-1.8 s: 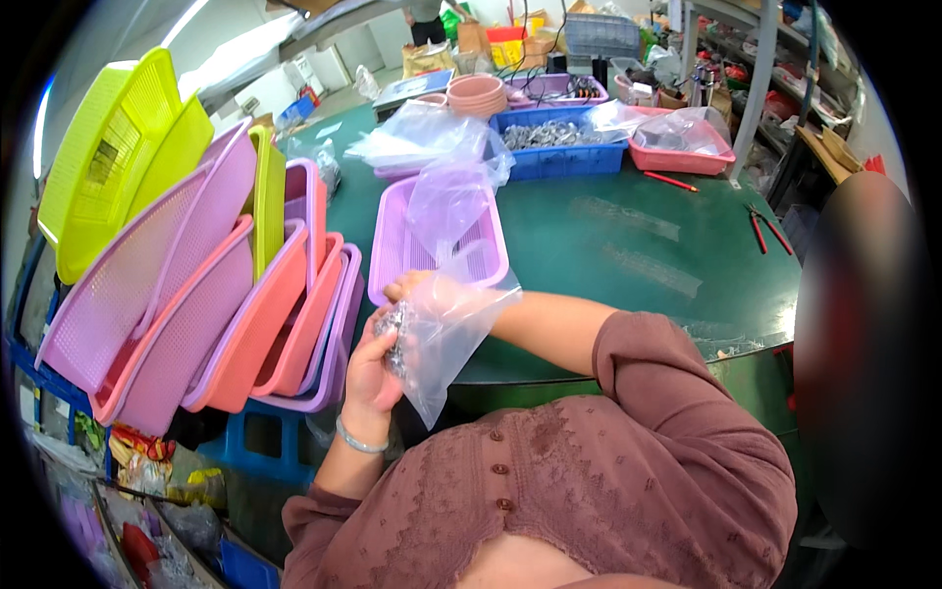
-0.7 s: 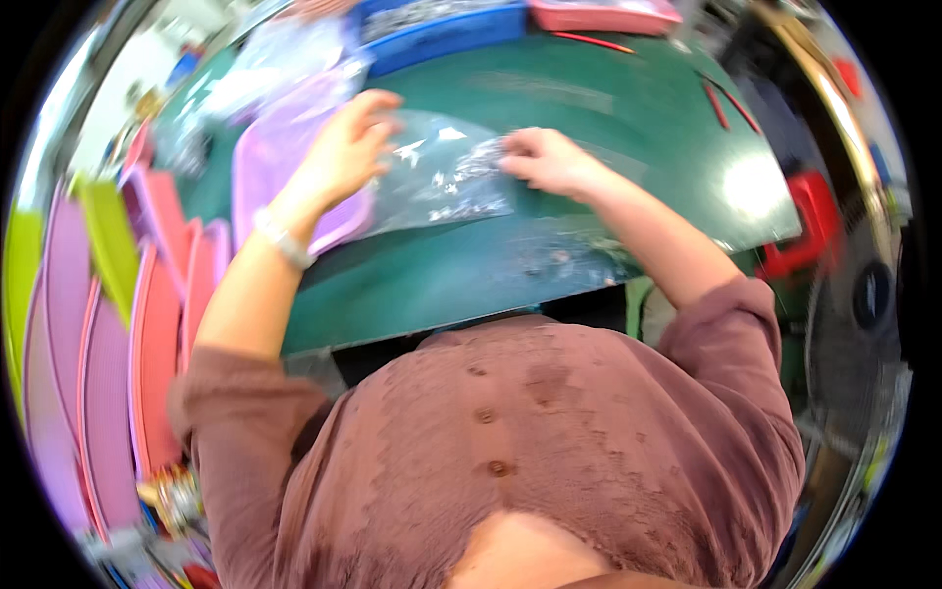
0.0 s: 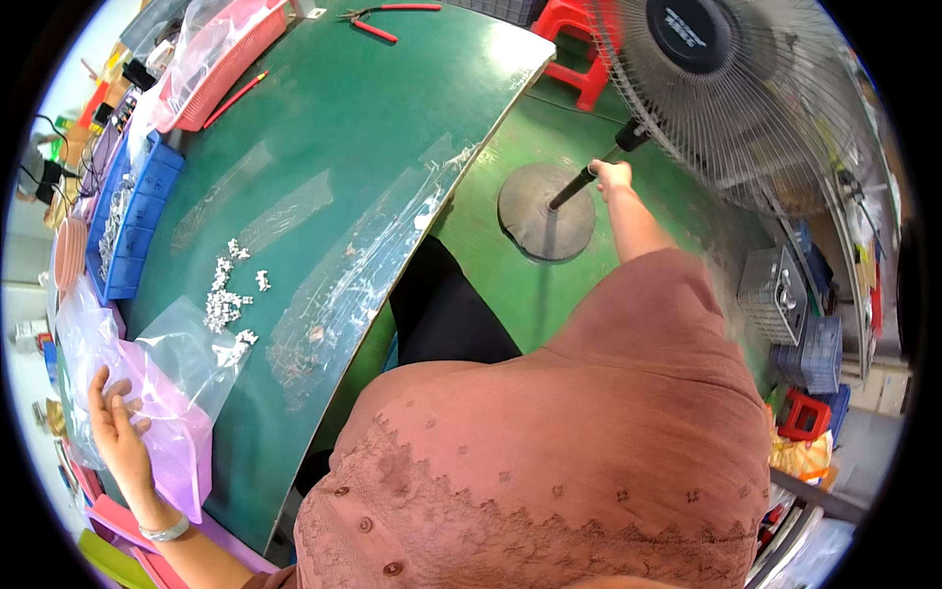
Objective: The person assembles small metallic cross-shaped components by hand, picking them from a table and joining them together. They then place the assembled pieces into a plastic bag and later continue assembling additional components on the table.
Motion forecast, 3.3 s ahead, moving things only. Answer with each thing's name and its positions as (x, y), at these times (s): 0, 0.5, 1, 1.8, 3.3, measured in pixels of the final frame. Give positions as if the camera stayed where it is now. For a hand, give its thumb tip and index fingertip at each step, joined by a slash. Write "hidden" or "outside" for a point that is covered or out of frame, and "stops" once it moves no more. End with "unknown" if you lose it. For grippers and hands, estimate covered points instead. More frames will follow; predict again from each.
small clear plastic bag: (180, 368) (186, 410) (181, 412) (174, 402) (181, 434)
left hand: (113, 397)/(103, 367) (112, 437)/(103, 419) (115, 447)/(106, 431) (113, 435)/(102, 414) (141, 476)/(123, 459)
right hand: (593, 162)/(612, 163) (606, 140)/(611, 147) (606, 148)/(618, 149) (567, 200)/(571, 194) (629, 144)/(656, 148)

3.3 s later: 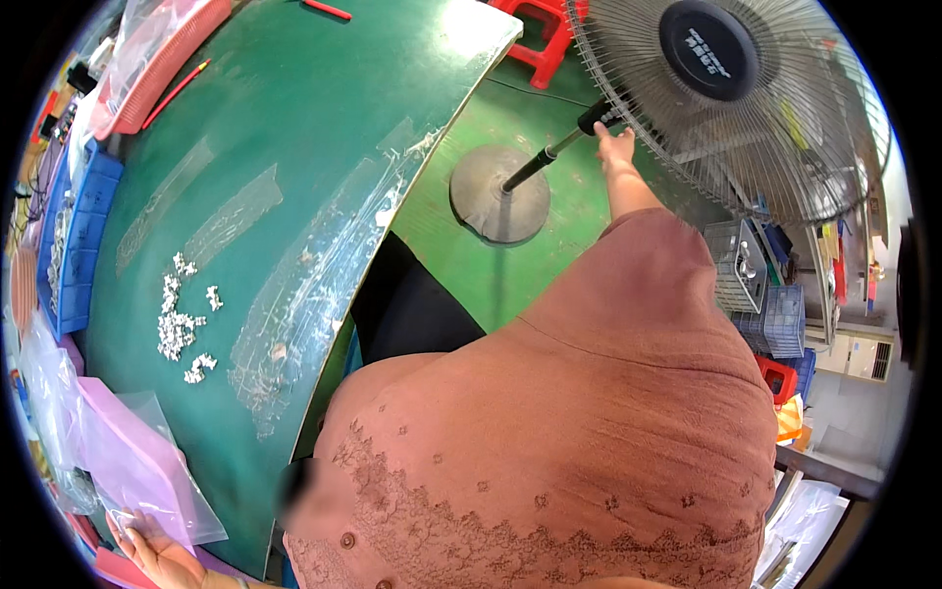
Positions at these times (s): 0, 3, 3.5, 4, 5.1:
small clear plastic bag: (155, 471) hidden hidden hidden (128, 554)
right hand: (592, 125)/(619, 129) (604, 116)/(617, 106) (606, 114)/(620, 103) (600, 123)/(625, 118) outside

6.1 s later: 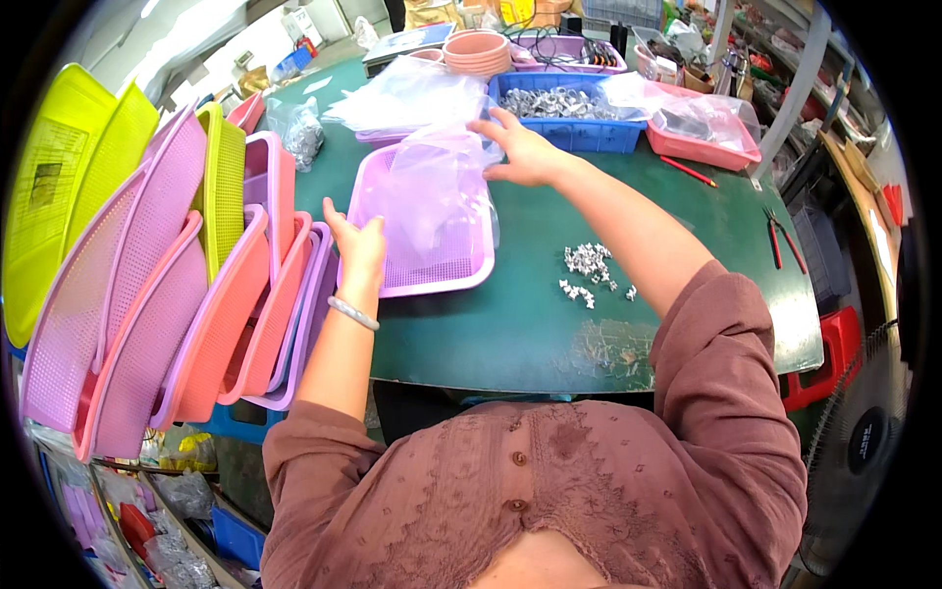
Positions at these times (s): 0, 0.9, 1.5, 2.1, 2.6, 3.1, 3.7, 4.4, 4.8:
large clear plastic bags: (445, 150) (428, 94) (445, 81) (436, 34) (520, 68) (500, 82) (521, 71) (525, 96) (533, 96)
left hand: (379, 220)/(333, 205) (452, 317)/(444, 267) (359, 115)/(385, 112) (395, 58)/(412, 47) (418, 102)/(420, 83) (360, 61)/(365, 52) (401, 119)/(417, 116) (353, 70)/(425, 79) (391, 96)/(434, 103)
right hand: (492, 171)/(479, 131) (458, 108)/(463, 99) (469, 124)/(484, 107) (550, 28)/outside (588, 5)/(583, 8) (601, 31)/(596, 34) (611, 39)/(608, 43) (628, 38)/(620, 47) (632, 29)/(622, 39)

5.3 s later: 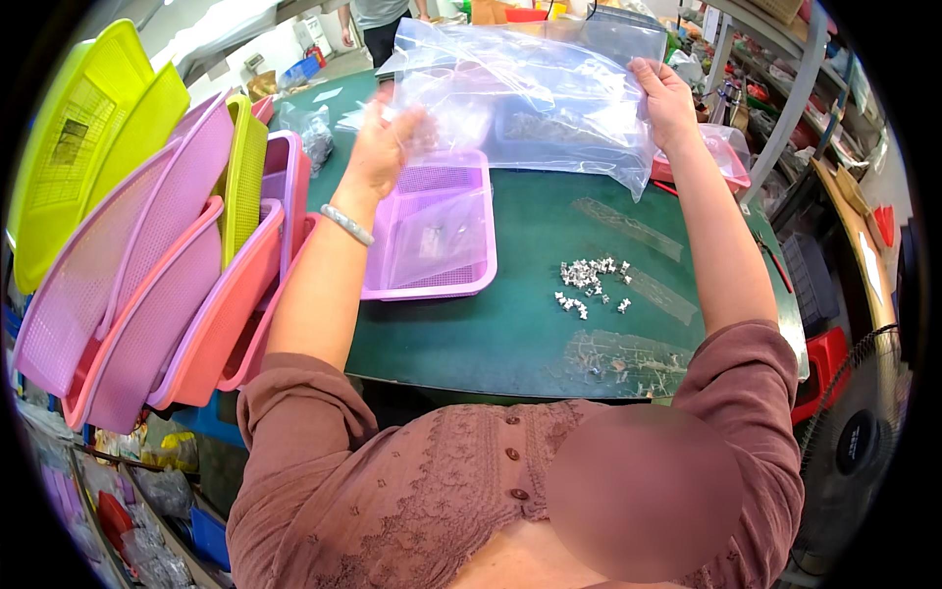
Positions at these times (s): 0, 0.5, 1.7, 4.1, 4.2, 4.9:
large clear plastic bags: (523, 103) (525, 114) (505, 83) (424, 118) stops
left hand: (421, 116)/(414, 101) (430, 148)/(425, 148) (414, 105)/(414, 101) (477, 192)/(469, 174) (481, 224)/(476, 200) (470, 354)/(472, 331)
right hand: (632, 60)/(627, 66) (626, 65)/(621, 71) (613, 75)/(598, 81) (768, 357)/(773, 322) (772, 375)/(777, 342) (814, 466)/(843, 409)

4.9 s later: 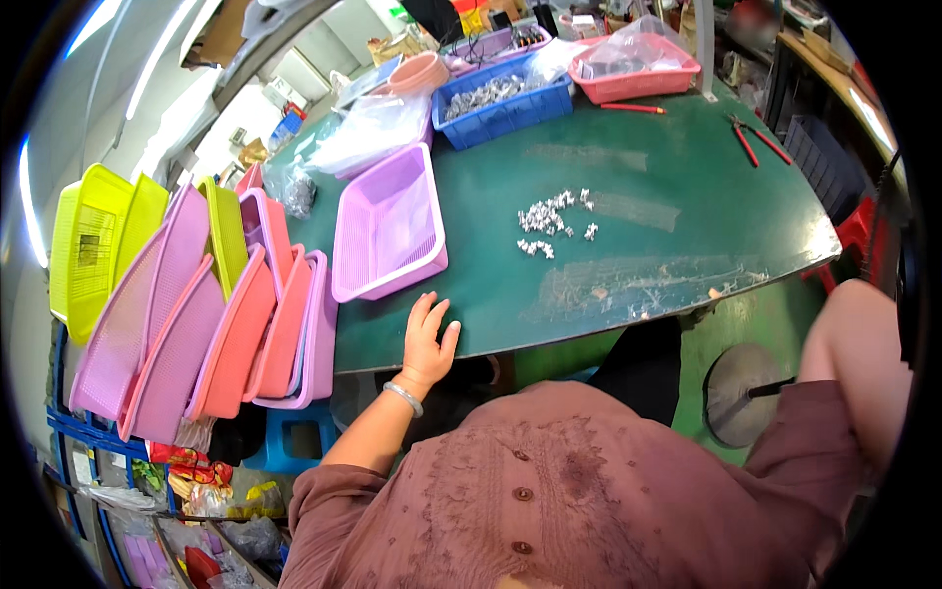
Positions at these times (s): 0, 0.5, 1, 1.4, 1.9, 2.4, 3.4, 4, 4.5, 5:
small metal cross piece: hidden hidden hidden hidden (522, 249) (512, 242) (502, 229) stops
left hand: (454, 325)/(448, 304) (457, 326)/(445, 304) (413, 290)/(394, 266) (407, 299)/(400, 278) (509, 257)/(512, 239) (511, 248)/(513, 240) (500, 238)/(506, 224) (497, 232)/(507, 226) stops
right hand: (762, 313)/(735, 170) (622, 244)/(617, 217) (625, 247)/(626, 230) (615, 255)/(612, 240) (534, 260)/(534, 240) (532, 246)/(528, 234) (516, 235)/(512, 226) stops

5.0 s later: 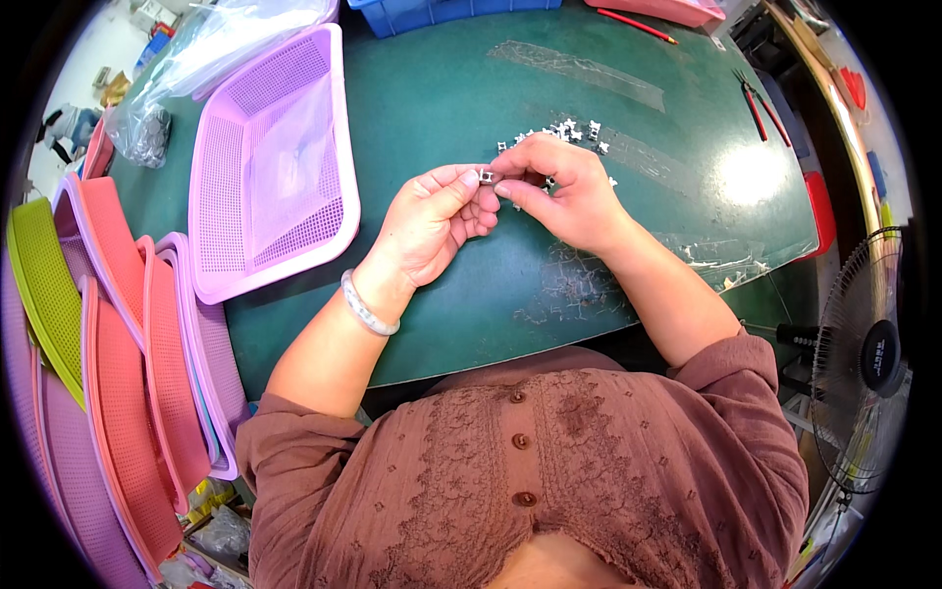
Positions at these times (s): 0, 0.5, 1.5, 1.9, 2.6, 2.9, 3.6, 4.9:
small metal cross piece: hidden hidden hidden hidden (503, 149) (498, 158) (498, 169) (497, 177)
left hand: (471, 171)/(493, 178) (470, 169)/(489, 187) (473, 172)/(491, 187) (475, 171)/(491, 189) (464, 176)/(475, 173) (469, 177)/(478, 175) (478, 177)/(493, 187) (488, 185)/(493, 180)
right hand: (509, 187)/(499, 166) (507, 186)/(498, 169) (509, 186)/(499, 171) (508, 186)/(498, 173) (515, 155)/(513, 136) (500, 166)/(499, 151) (507, 178)/(498, 162) (509, 186)/(502, 171)

